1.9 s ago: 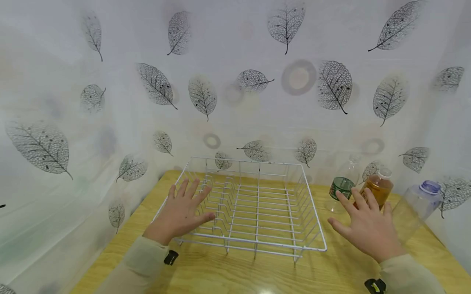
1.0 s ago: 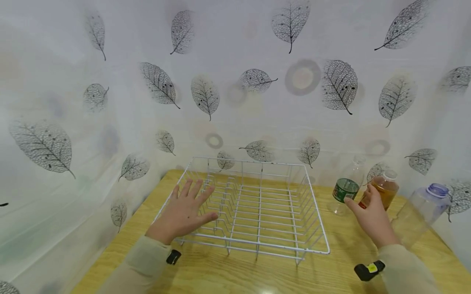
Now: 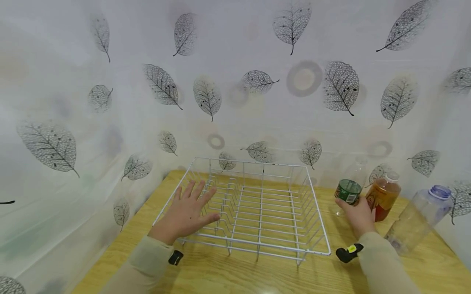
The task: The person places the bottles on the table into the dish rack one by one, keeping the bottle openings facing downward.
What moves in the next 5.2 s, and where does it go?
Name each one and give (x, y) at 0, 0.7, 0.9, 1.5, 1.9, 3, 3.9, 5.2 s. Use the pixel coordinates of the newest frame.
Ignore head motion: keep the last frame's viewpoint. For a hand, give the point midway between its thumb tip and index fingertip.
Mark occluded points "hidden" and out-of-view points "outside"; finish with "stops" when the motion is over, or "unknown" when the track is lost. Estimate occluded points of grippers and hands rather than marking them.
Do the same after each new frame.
clear bottle with green label: (349, 189) (335, 175) (314, 176) (272, 197) (263, 202) (262, 205) (273, 206) (287, 204)
right hand: (347, 196) (341, 182) (324, 184) (282, 199) (273, 203) (275, 202) (283, 186) (289, 184)

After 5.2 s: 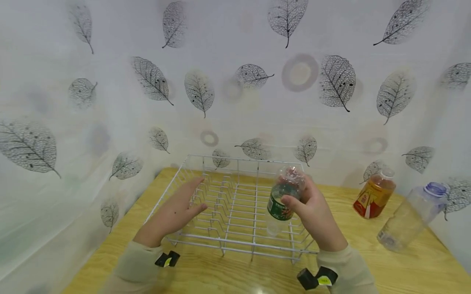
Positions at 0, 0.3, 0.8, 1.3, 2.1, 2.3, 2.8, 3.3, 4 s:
clear bottle with green label: (282, 204) (284, 204) (284, 204) (289, 200) (252, 159) (249, 156) stops
left hand: (205, 190) (183, 185) (168, 187) stops
right hand: (284, 183) (286, 182) (286, 183) (295, 176) (253, 137) (250, 135) (248, 139) (251, 145) (261, 144)

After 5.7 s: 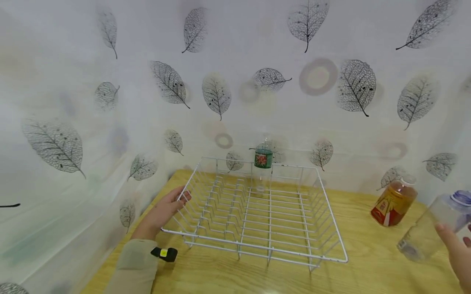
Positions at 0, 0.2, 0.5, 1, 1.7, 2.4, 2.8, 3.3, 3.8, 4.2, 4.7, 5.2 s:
clear bottle with purple neck: (435, 225) (435, 225) (435, 225) (435, 225) (436, 225) (427, 208) (398, 196) (349, 184) (294, 197) (285, 207) (280, 209) (280, 209)
left hand: (184, 192) (184, 192) (184, 192) (184, 192) (184, 192) (184, 193) (184, 191) (190, 181) (239, 188) (268, 203) (270, 209) (270, 210)
right hand: (461, 220) (449, 226) (437, 236) (427, 239) (424, 238) (404, 219) (385, 211) (361, 203) (317, 204) (298, 208) (289, 209) (290, 208)

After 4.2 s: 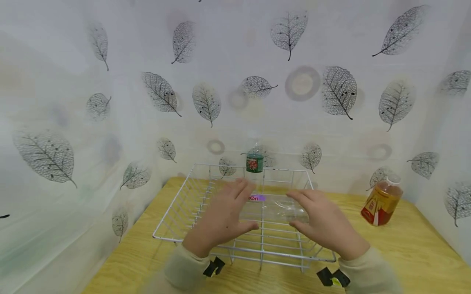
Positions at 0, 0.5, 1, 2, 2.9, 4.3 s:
clear bottle with purple neck: (271, 207) (267, 210) (266, 211) (276, 204) (283, 209) (284, 209)
left hand: (257, 205) (260, 211) (260, 212) (271, 213) (258, 206) (178, 197)
right hand: (287, 209) (278, 210) (278, 210) (283, 188) (284, 191) (286, 191)

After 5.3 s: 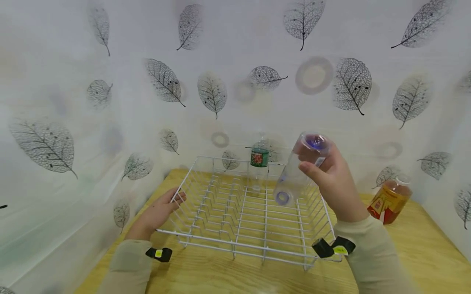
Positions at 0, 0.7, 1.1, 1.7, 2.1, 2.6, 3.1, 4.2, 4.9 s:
clear bottle with purple neck: (299, 168) (291, 157) (283, 163) stops
right hand: (302, 152) (293, 136) (286, 142) (283, 148) (283, 150) (287, 149) (308, 144) (417, 185) (391, 205)

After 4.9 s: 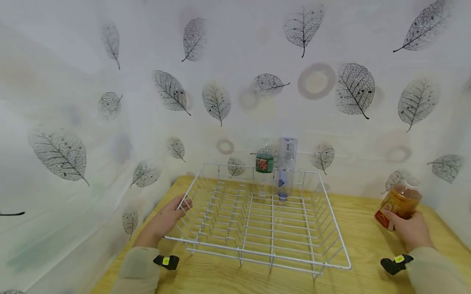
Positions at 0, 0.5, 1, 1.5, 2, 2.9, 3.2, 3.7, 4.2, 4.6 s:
bottle with orange and red label: (398, 204) (396, 202) (376, 187) (350, 176) (302, 197) (283, 218) (283, 218) (294, 209) (300, 213) (304, 215)
left hand: (188, 201) (188, 201) (186, 200) (186, 192) (236, 199) (283, 219) (282, 218) (291, 213) (297, 217) (292, 216)
right hand: (401, 210) (394, 206) (375, 192) (353, 180) (310, 198) (286, 219) (287, 216) (312, 191) (301, 196) (301, 199)

